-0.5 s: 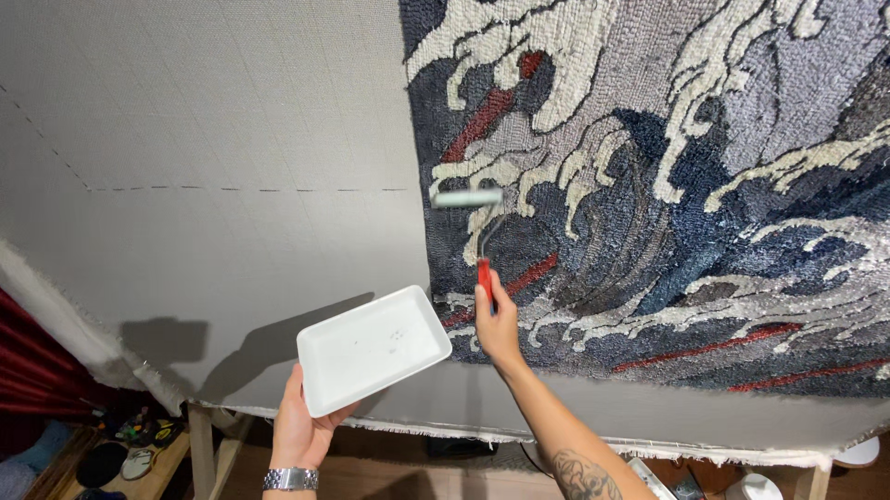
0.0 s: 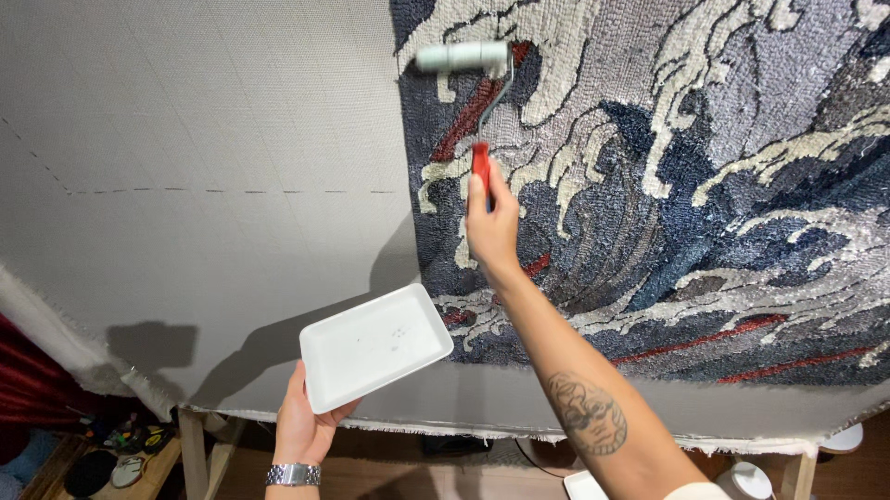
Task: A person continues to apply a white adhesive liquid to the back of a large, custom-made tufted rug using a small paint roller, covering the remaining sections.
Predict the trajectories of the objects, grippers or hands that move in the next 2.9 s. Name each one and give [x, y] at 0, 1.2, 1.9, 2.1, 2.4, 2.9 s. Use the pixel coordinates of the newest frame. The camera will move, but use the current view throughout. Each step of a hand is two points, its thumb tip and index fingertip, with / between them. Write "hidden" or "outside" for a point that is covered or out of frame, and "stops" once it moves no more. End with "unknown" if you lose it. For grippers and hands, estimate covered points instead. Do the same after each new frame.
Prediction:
small paint roller with red handle: [485, 117] [564, 86] [568, 202] [589, 130] [570, 236] [608, 161]
white rectangular tray: [375, 347] [389, 342] [411, 339] stops
left hand: [301, 362]/[330, 350] [316, 351]/[343, 342] [339, 344]/[365, 338] stops
right hand: [473, 177]/[484, 151] [549, 152]/[544, 174] [555, 249]/[545, 262] [572, 185]/[558, 201] [560, 283]/[551, 295] [584, 210]/[570, 225]

